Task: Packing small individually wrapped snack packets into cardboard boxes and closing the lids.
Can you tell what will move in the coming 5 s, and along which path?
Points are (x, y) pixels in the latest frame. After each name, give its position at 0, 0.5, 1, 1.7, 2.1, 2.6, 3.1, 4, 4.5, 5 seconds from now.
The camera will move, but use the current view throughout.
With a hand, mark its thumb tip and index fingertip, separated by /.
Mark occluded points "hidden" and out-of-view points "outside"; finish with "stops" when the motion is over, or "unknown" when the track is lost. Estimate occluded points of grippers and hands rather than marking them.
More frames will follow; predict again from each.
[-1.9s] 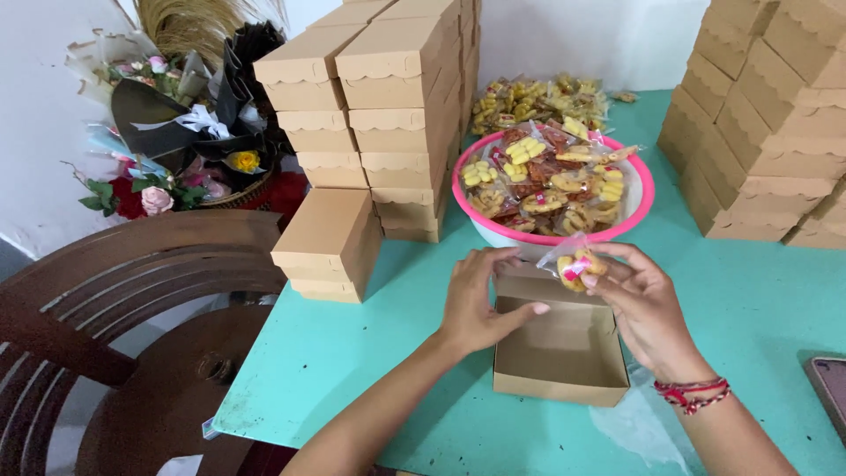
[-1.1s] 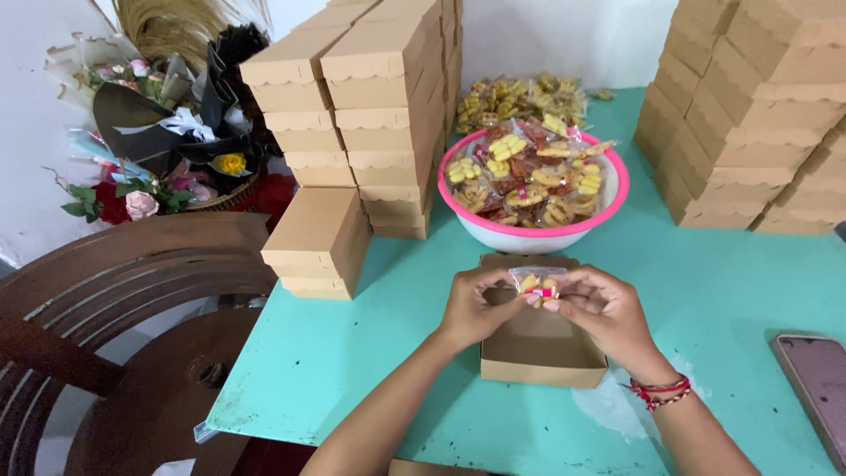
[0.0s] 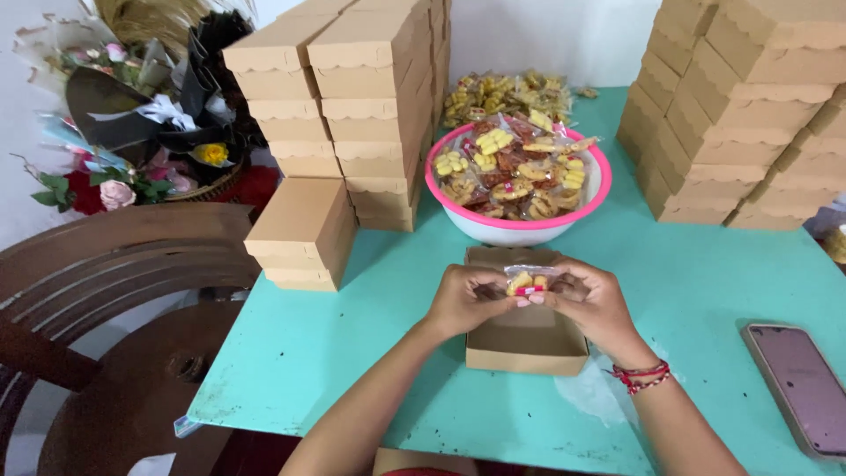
clear packet of golden-brown snacks with red label: (529, 284) (529, 287) (527, 290) (527, 291) (527, 292) (513, 295) (512, 296) (531, 277) (527, 276) (525, 279)
left hand: (526, 306)/(514, 295) (529, 310)/(514, 289) (527, 303)/(517, 294) (531, 306)/(523, 292) (529, 307)/(518, 292) (529, 314)/(520, 298) (528, 314)/(517, 298) (521, 294)/(517, 276) (514, 286)/(510, 266) (520, 297)/(514, 271)
right hand: (531, 300)/(539, 281) (533, 302)/(541, 286) (545, 276)/(543, 281) (549, 276)/(546, 281) (546, 282)/(545, 283) (535, 290)/(533, 288) (531, 297)/(529, 286) (551, 275)/(553, 272) stops

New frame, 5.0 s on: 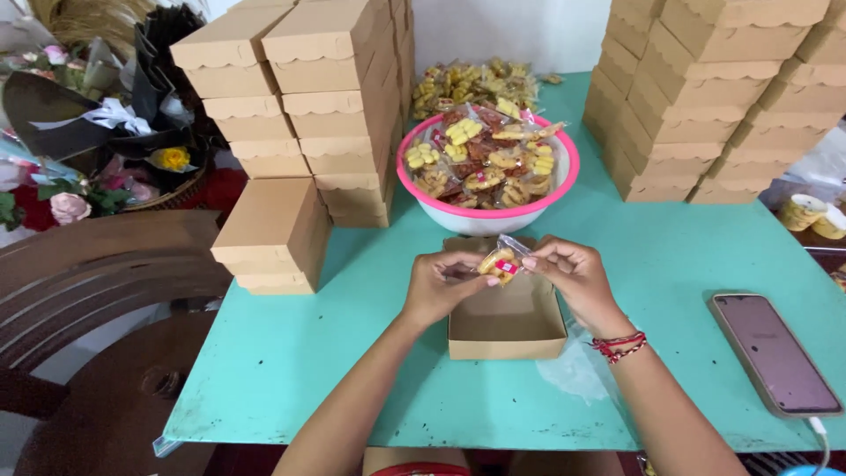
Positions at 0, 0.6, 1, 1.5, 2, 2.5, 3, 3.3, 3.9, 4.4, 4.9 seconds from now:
left hand: (497, 283)/(490, 257) (484, 269)/(480, 260) (483, 268)/(483, 262) (486, 280)/(484, 277) (487, 286)/(485, 285) (487, 284)/(483, 283) (490, 287)/(485, 275) (488, 284)/(485, 274) (501, 290)/(490, 265) (493, 284)/(483, 268) (500, 288)/(491, 255)
right hand: (524, 260)/(527, 264) (528, 257)/(529, 259) (532, 254)/(532, 258) (533, 249)/(531, 254) (532, 252)/(530, 254) (537, 247)/(535, 252) (531, 251)/(531, 255) (530, 252)/(530, 256) (518, 264)/(520, 264) (501, 289)/(506, 264) (502, 289)/(508, 269)

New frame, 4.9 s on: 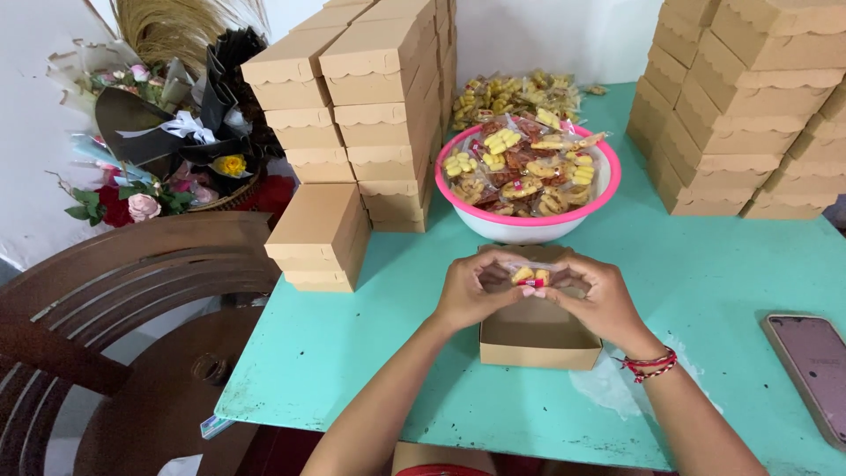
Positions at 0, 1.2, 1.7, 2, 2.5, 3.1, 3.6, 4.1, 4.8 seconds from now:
clear packet of golden-brown snacks with red label: (531, 278) (530, 275) (536, 285) (537, 283) (550, 273) (549, 271) (550, 278) (536, 301) (514, 324)
left hand: (534, 293)/(526, 260) (526, 287)/(518, 288) (532, 294)/(523, 297) (538, 295)/(530, 297) (531, 297)/(527, 288) (528, 291)/(529, 289) (528, 304)/(527, 305) (466, 246)/(469, 241) (475, 248)/(469, 241)
right hand: (536, 294)/(542, 274) (540, 294)/(547, 278) (551, 274)/(548, 272) (557, 267)/(554, 272) (570, 255)/(569, 258) (571, 252)/(568, 255) (571, 258)/(568, 262) (552, 281)/(549, 269) (525, 336)/(512, 315)

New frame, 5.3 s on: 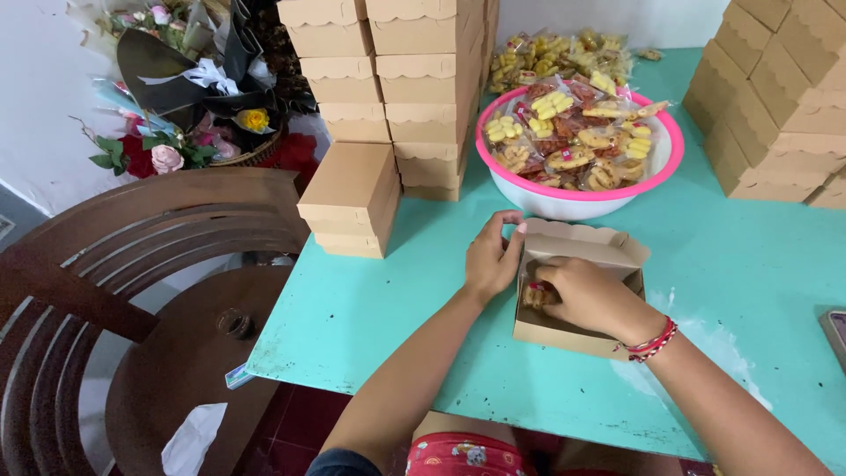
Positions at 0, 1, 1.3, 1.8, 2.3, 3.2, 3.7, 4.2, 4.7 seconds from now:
clear packet of yellow snacks with red label: (551, 104) (551, 104) (547, 92) (568, 95) (571, 220) (599, 235) (587, 246) (577, 245) (574, 242)
left hand: (521, 225)/(521, 220) (518, 228)/(517, 223) (512, 226)/(510, 219) (507, 220)/(505, 211) (566, 250)/(544, 222) (561, 245)/(570, 240) (567, 248)/(559, 236) (565, 242)/(565, 234) (561, 237)/(558, 230)
right hand: (547, 308)/(542, 290) (564, 149)/(560, 146) (551, 122)/(533, 96) (570, 111)/(569, 96) (580, 239)/(589, 203) (621, 221)/(620, 218) (607, 229)/(609, 225) (600, 232)/(600, 226) (600, 232)/(599, 228)

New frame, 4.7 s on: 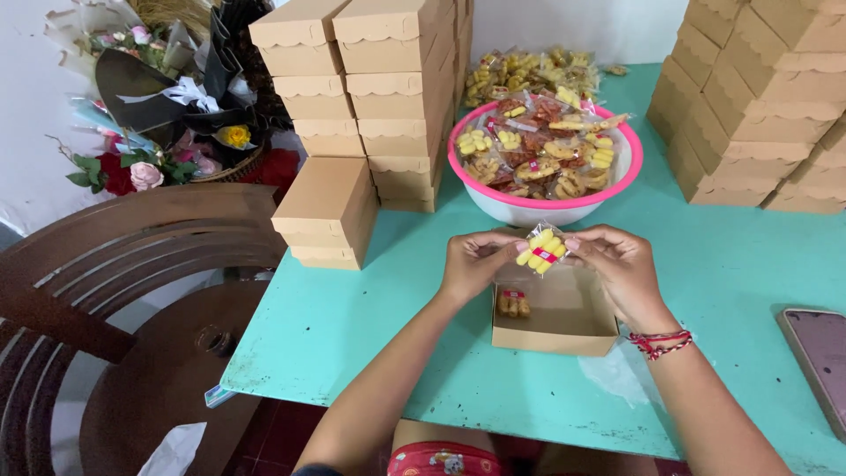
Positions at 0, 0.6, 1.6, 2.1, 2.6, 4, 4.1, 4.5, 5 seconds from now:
clear packet of yellow snacks with red label: (542, 251) (543, 256) (563, 246) (623, 219) (553, 261) (537, 244) (538, 244) (546, 255) (552, 257)
left hand: (531, 247)/(528, 240) (526, 251)/(524, 245) (530, 254)/(531, 250) (523, 257)/(523, 260) (549, 280)/(543, 258) (541, 271)/(535, 248) (540, 272)/(535, 248) (545, 281)/(540, 258) (549, 284)/(539, 251)
right hand: (567, 241)/(567, 237) (569, 243)/(568, 239) (589, 235)/(589, 231) (648, 211)/(651, 215) (572, 248)/(575, 238) (554, 273)/(558, 283) (555, 275)/(555, 279) (547, 286)/(578, 200) (549, 281)/(560, 222)

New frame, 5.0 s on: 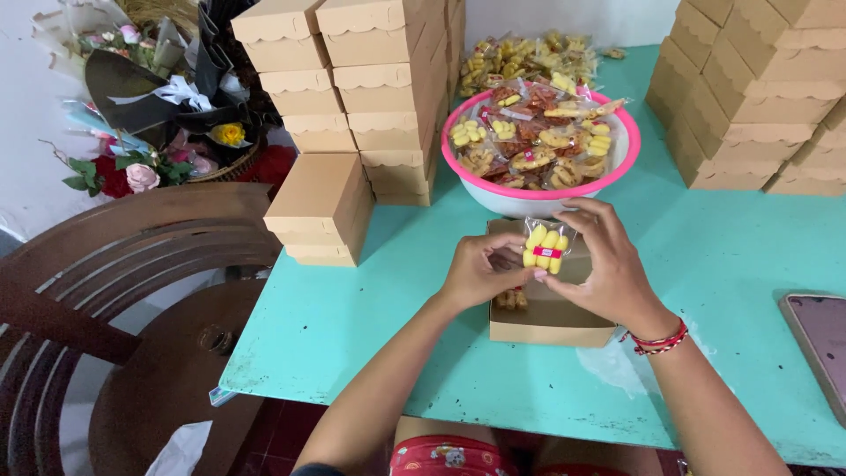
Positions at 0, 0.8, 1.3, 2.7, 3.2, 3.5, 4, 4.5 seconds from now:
left hand: (544, 276)/(533, 243) (538, 272)/(533, 242) (547, 274)/(538, 244) (544, 278)/(540, 257) (545, 279)/(542, 259) (550, 281)/(543, 259) (544, 273)/(530, 256) (531, 265)/(523, 256)
right hand: (544, 273)/(553, 212) (538, 275)/(550, 213) (548, 258)/(555, 240) (545, 264)/(555, 257) (547, 259)/(553, 253) (547, 260)/(553, 251) (544, 259)/(551, 244) (538, 267)/(542, 251)

